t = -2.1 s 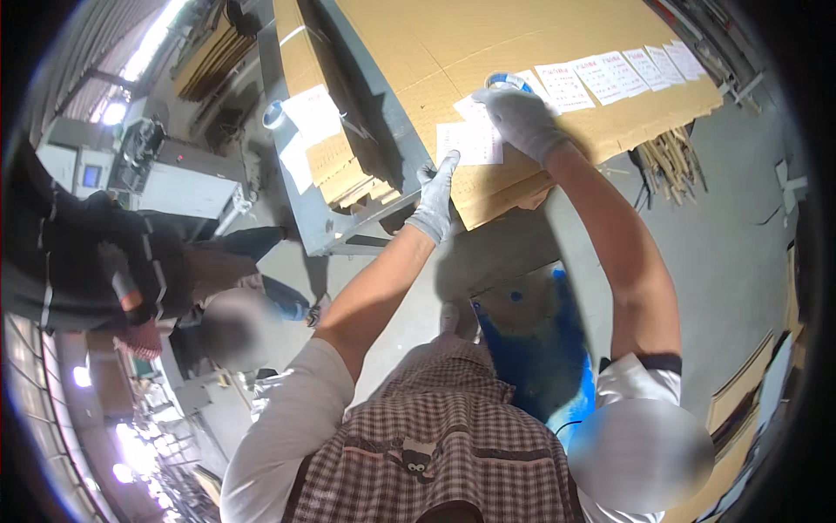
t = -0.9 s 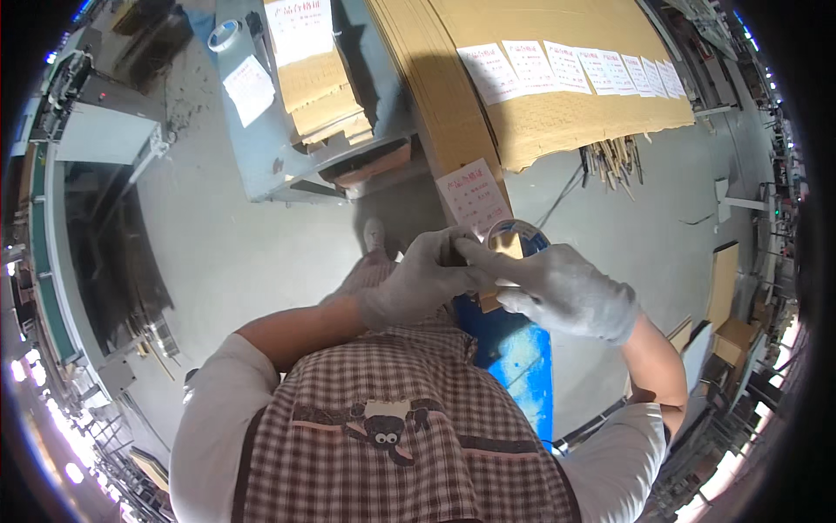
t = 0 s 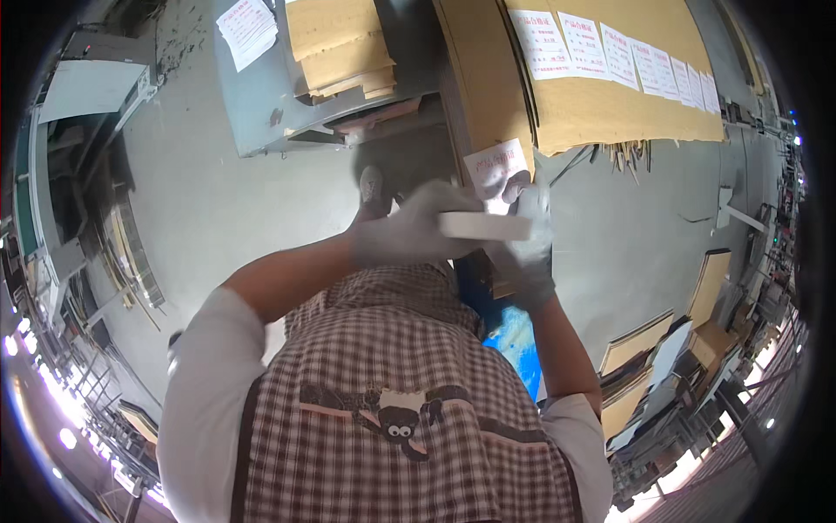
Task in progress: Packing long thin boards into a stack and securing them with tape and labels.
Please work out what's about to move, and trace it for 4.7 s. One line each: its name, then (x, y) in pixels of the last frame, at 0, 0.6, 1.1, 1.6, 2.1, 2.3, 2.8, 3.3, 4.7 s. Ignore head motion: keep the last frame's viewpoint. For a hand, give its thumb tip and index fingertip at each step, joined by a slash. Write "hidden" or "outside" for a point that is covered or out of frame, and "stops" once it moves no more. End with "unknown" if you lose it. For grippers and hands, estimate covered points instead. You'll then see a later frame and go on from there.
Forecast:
white tape roll with blue core: (481, 226) (544, 179) (567, 185) (599, 195) (457, 202) (450, 215) (545, 185) (543, 159) (440, 204)
labeled bundle of long thin boards: (486, 98) (491, 92) (508, 167) (516, 230) (508, 218) (505, 220) (521, 248) (515, 286) (518, 330)
left hand: (463, 240)/(474, 232) (513, 208)/(495, 163) (504, 198)/(467, 180) (453, 229)/(452, 232) (466, 207)/(470, 199) (469, 223)/(472, 215) (541, 224)/(547, 175) (474, 168)/(446, 131) (444, 221)/(446, 214)
right hand: (491, 213)/(520, 191) (531, 188)/(529, 185) (542, 223)/(531, 215) (580, 199)/(567, 186) (498, 213)/(525, 197) (482, 226)/(511, 203) (542, 185)/(543, 176) (538, 189)/(530, 178) (490, 230)/(521, 222)

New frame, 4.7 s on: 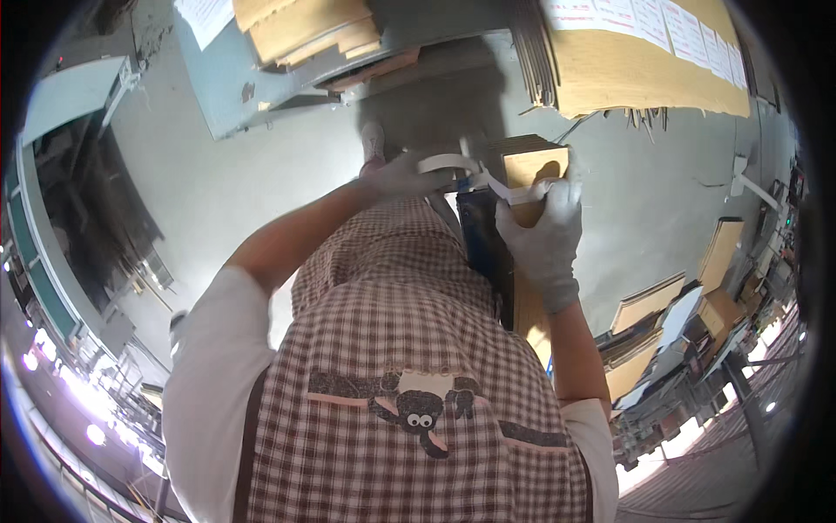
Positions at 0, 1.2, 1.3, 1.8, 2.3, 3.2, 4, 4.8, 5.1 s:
white tape roll with blue core: (445, 166) (614, 292) hidden hidden hidden hidden hidden outside (574, 253)
labeled bundle of long thin boards: (533, 314) (523, 274) (514, 263) (449, 359) (374, 338) (346, 276) hidden hidden outside
left hand: (450, 186)/(453, 177) (542, 311)/(543, 306) (530, 332)/(533, 323) (426, 358)/(478, 343) (356, 337)/(382, 322) (299, 289)/(320, 275) outside (293, 11)/outside (515, 75)/(489, 38)
right hand: (502, 200)/(538, 191) (603, 268)/(597, 251) (574, 294)/(569, 276) (407, 358)/(408, 328) (356, 382)/(359, 360) (347, 337)/(338, 299) (496, 182)/(526, 76) outside (584, 239)/(579, 243)

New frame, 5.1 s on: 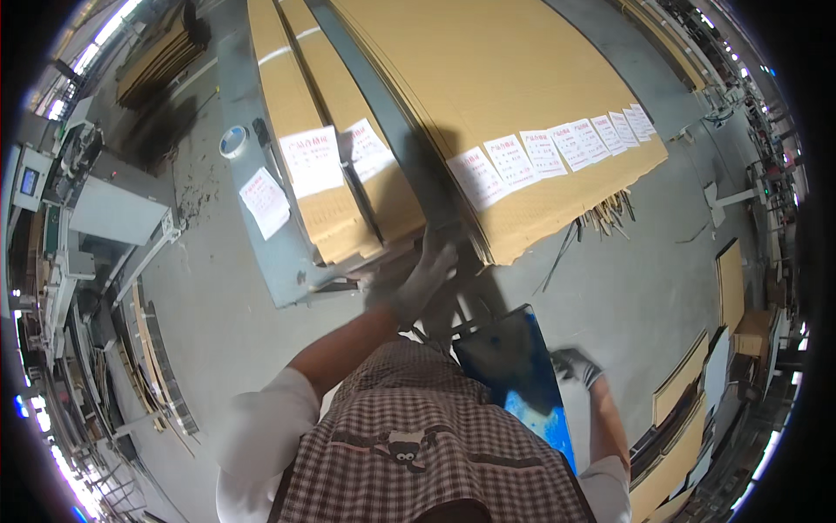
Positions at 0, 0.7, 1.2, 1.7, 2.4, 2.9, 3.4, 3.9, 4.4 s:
white tape roll with blue core: (562, 365) (515, 141) (541, 150) (581, 252) (484, 311) (557, 271) (561, 296) (527, 299) hidden
labeled bundle of long thin boards: (425, 98) (418, 111) (466, 175) (471, 207) (479, 210) (483, 219) (511, 280) (527, 304) (547, 309)
left hand: (470, 250)/(453, 226) (467, 193)/(432, 196) (506, 300)/(473, 280) (473, 316)/(473, 321) (497, 316)/(498, 305) (538, 301)/(533, 263) (504, 330)/(488, 320) (517, 320)/(496, 299) (516, 305)/(515, 300)
right hand: (566, 350)/(565, 356) (493, 152)/(485, 144) (524, 178)/(508, 155) (566, 270)/(558, 264) (509, 310)/(519, 284) (546, 275)/(544, 270) (565, 304)/(561, 302) (544, 314)/(523, 292) (542, 291)/(531, 281)

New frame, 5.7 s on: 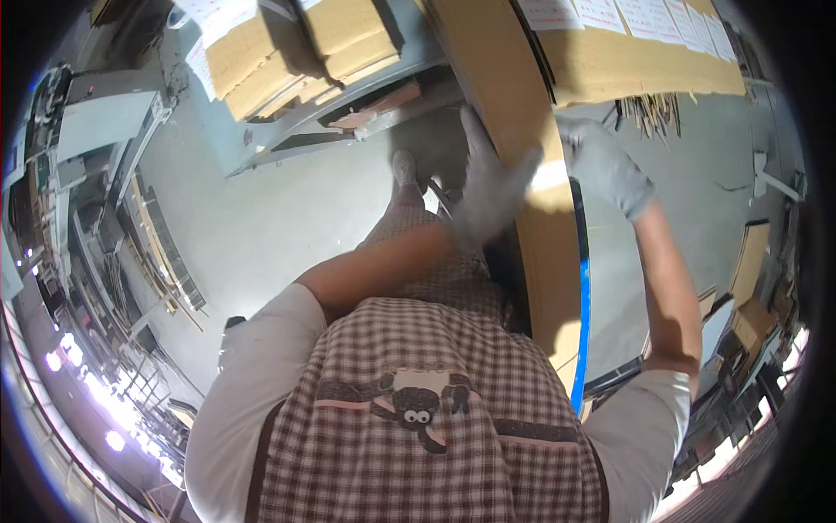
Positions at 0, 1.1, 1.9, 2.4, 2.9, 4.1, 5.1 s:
white tape roll with blue core: hidden (617, 159) (521, 184) (553, 155) (561, 431) hidden hidden
labeled bundle of long thin boards: (538, 203) (547, 278) (542, 302) (542, 290) (552, 319) (368, 293) outside
left hand: (548, 193)/(498, 120) (463, 207)/(461, 218) (511, 205)/(515, 200) (548, 188)/(540, 132) (545, 378)/(562, 365) (339, 278)/(358, 251) (280, 13)/outside
right hand: (572, 159)/(564, 160) (600, 173)/(589, 165) (500, 197)/(527, 176) (560, 158)/(561, 156) (572, 430)/(570, 398) (391, 309)/(390, 278) outside

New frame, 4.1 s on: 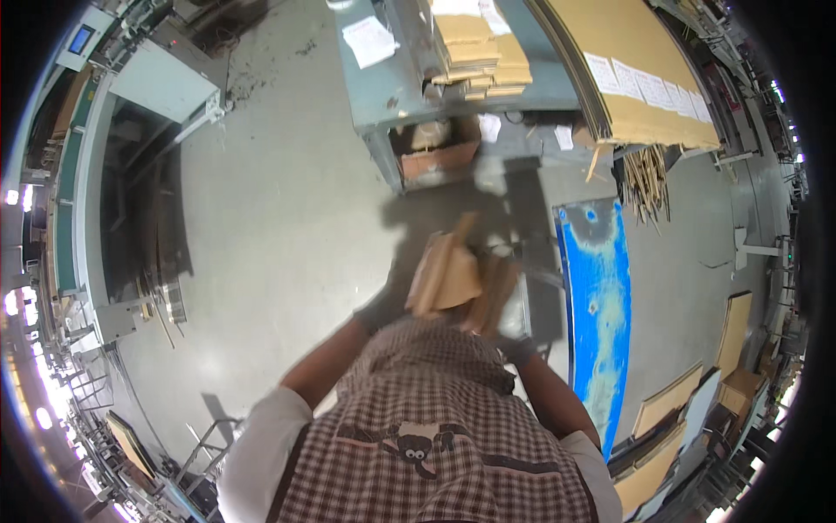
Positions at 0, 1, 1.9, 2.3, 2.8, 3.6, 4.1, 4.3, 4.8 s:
white tape roll with blue core: hidden hidden hidden hidden (621, 72) (629, 185) (562, 189) (623, 177) hidden
labeled bundle of long thin boards: (455, 277) outside (537, 40) stops
labeled bundle of long thin boards: hidden hidden (562, 20) (566, 29) (599, 72) (601, 99) (607, 87) (605, 89) (617, 109)
left hand: (415, 269)/(429, 256) (464, 28)/(449, 1) (570, 120)/(558, 111) (590, 97)/(559, 101) (602, 165)/(578, 155) (578, 181)/(576, 190) (577, 194)/(566, 200) (631, 194)/(624, 190) (632, 194)/(634, 153)
right hand: (478, 293)/(473, 269) (537, 32)/(532, 17) (612, 294)/(613, 301) (644, 143)/(644, 128) (607, 73)/(602, 61) (624, 187)/(616, 187) (604, 182)/(621, 170) (614, 192)/(625, 165) (621, 180)/(620, 184)

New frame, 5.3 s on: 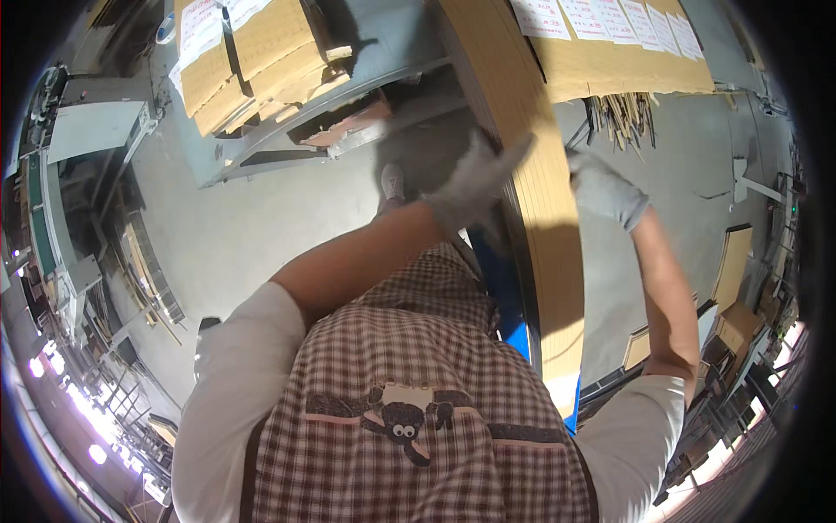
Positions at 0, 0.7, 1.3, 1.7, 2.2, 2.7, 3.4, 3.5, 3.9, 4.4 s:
white tape roll with blue core: hidden hidden (485, 183) (593, 159) (574, 198) (592, 141) (495, 164) (481, 168) (431, 184) (548, 159)
labeled bundle of long thin boards: (529, 157) (545, 187) (537, 185) (548, 211) (544, 241) (534, 262) (543, 257) (543, 253) (535, 283) (530, 284)
left hand: (526, 147)/(491, 139) (511, 179)/(503, 181) (499, 192)/(507, 186) (563, 190)/(560, 131) (491, 190)/(479, 175) (502, 207)/(450, 158) (499, 177)/(493, 171) (495, 177)/(505, 160) (444, 194)/(442, 192) (538, 188)/(538, 141)
right hand: (563, 183)/(543, 180) (552, 175)/(538, 166) (522, 194)/(547, 162) (592, 164)/(584, 148) (572, 185)/(561, 184) (578, 182)/(568, 148) (527, 184)/(515, 175) (536, 157)/(530, 147) (495, 186)/(513, 163) (553, 177)/(553, 131)

